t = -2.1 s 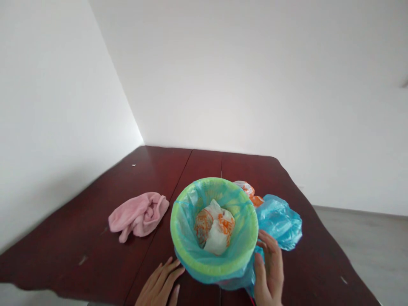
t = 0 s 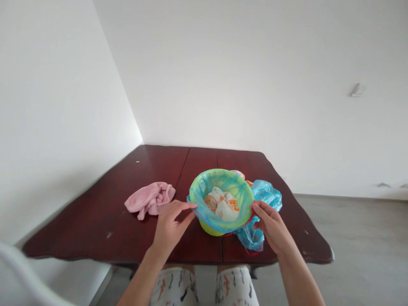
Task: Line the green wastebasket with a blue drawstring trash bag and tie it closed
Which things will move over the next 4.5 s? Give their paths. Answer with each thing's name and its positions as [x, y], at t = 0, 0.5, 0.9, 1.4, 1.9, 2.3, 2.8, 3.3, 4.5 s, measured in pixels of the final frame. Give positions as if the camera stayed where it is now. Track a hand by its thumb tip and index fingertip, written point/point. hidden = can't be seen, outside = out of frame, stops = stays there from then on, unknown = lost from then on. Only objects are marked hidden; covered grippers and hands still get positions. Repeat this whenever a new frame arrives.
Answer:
crumpled white and orange plastic bag: [221, 204] [221, 204] [221, 204] [221, 204] [221, 204] [221, 204] [219, 198] [217, 192] [219, 194]
blue drawstring trash bag: [221, 207] [215, 196] [215, 196] [217, 183] [217, 189] [218, 188] [216, 178] [216, 193] [227, 194]
left hand: [194, 211]/[194, 208] [203, 205]/[200, 205] [210, 201]/[207, 207] [192, 180]/[186, 188] [186, 179]/[185, 183] [189, 176]/[190, 179] [189, 174]/[187, 169] [189, 178]/[189, 174] [196, 170]/[195, 171]
right hand: [251, 204]/[252, 210] [249, 195]/[247, 203] [251, 198]/[251, 203] [248, 177]/[253, 179] [249, 172]/[251, 175] [240, 167]/[243, 173] [240, 168]/[243, 172] [266, 200]/[262, 206] [271, 207]/[266, 211]

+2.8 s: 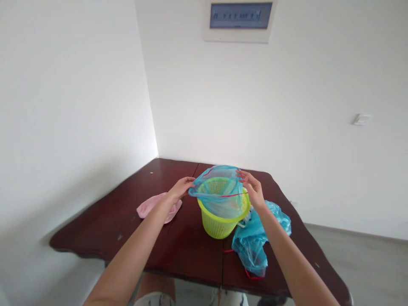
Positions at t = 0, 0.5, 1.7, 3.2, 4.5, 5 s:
crumpled white and orange plastic bag: [220, 203] [220, 203] [223, 206] [229, 202] hidden hidden
blue drawstring trash bag: [220, 190] [220, 201] [227, 204] [228, 204] [218, 204] [216, 210]
left hand: [197, 186]/[196, 182] [197, 188]/[197, 185] [203, 182]/[202, 183] [174, 186]/[192, 165] [232, 164]/[242, 148] [235, 171]/[231, 158]
right hand: [242, 182]/[245, 187] [263, 212]/[260, 217] [268, 220]/[265, 226] [272, 212]/[277, 193] [218, 184]/[246, 142] [222, 182]/[224, 163]

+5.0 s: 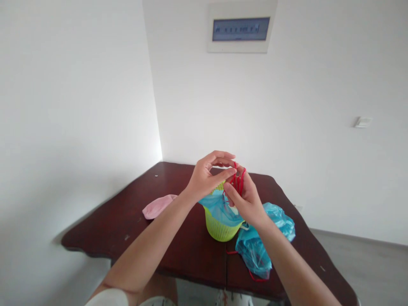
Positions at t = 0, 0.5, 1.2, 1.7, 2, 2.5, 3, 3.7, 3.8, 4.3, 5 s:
blue drawstring trash bag: [220, 207] [233, 229] [228, 240] [230, 248] [229, 257] [221, 243] [218, 250] [215, 263] [217, 248] [216, 230] [225, 241]
left hand: [237, 170]/[234, 159] [237, 210]/[234, 212] [214, 214]/[213, 220] [200, 216]/[197, 225] [201, 233]/[203, 211] [165, 230]/[146, 201] [188, 227]/[186, 188] unknown
right hand: [226, 181]/[227, 164] [238, 194]/[231, 198] [255, 229]/[240, 210] [275, 245]/[262, 229] [249, 256]/[235, 242] [257, 242]/[258, 224] [255, 239]/[248, 234] [228, 249]/[225, 254] [231, 233]/[228, 228] [236, 224]/[238, 240] [229, 221]/[218, 221]

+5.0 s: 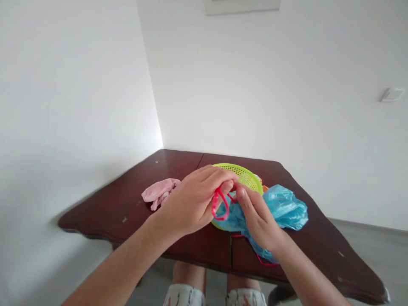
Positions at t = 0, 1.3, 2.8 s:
blue drawstring trash bag: [232, 217] [223, 188] [256, 162]
left hand: [233, 192]/[244, 189] [218, 206]/[228, 201] [202, 205]/[202, 205]
right hand: [236, 193]/[222, 195] [223, 204]/[224, 191] [260, 168]/[259, 151]

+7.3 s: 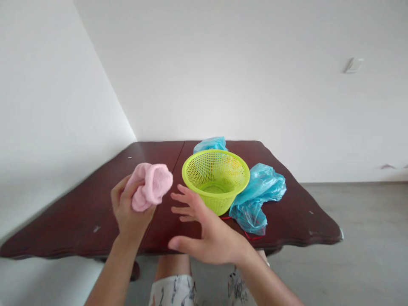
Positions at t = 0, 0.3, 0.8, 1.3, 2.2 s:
blue drawstring trash bag: [258, 195] [258, 195] [258, 195] [276, 220] [297, 272]
green mesh wastebasket: [215, 180] [215, 180] [215, 180] [215, 180] [219, 192]
left hand: [157, 192]/[142, 178] [162, 193]/[161, 180] [154, 195]/[158, 191] [174, 218]/[177, 217] [210, 208]/[207, 204]
right hand: [163, 260]/[175, 189] [256, 222]/[253, 218] [245, 218]/[246, 215] [290, 233]/[290, 238] [343, 267]/[330, 270]

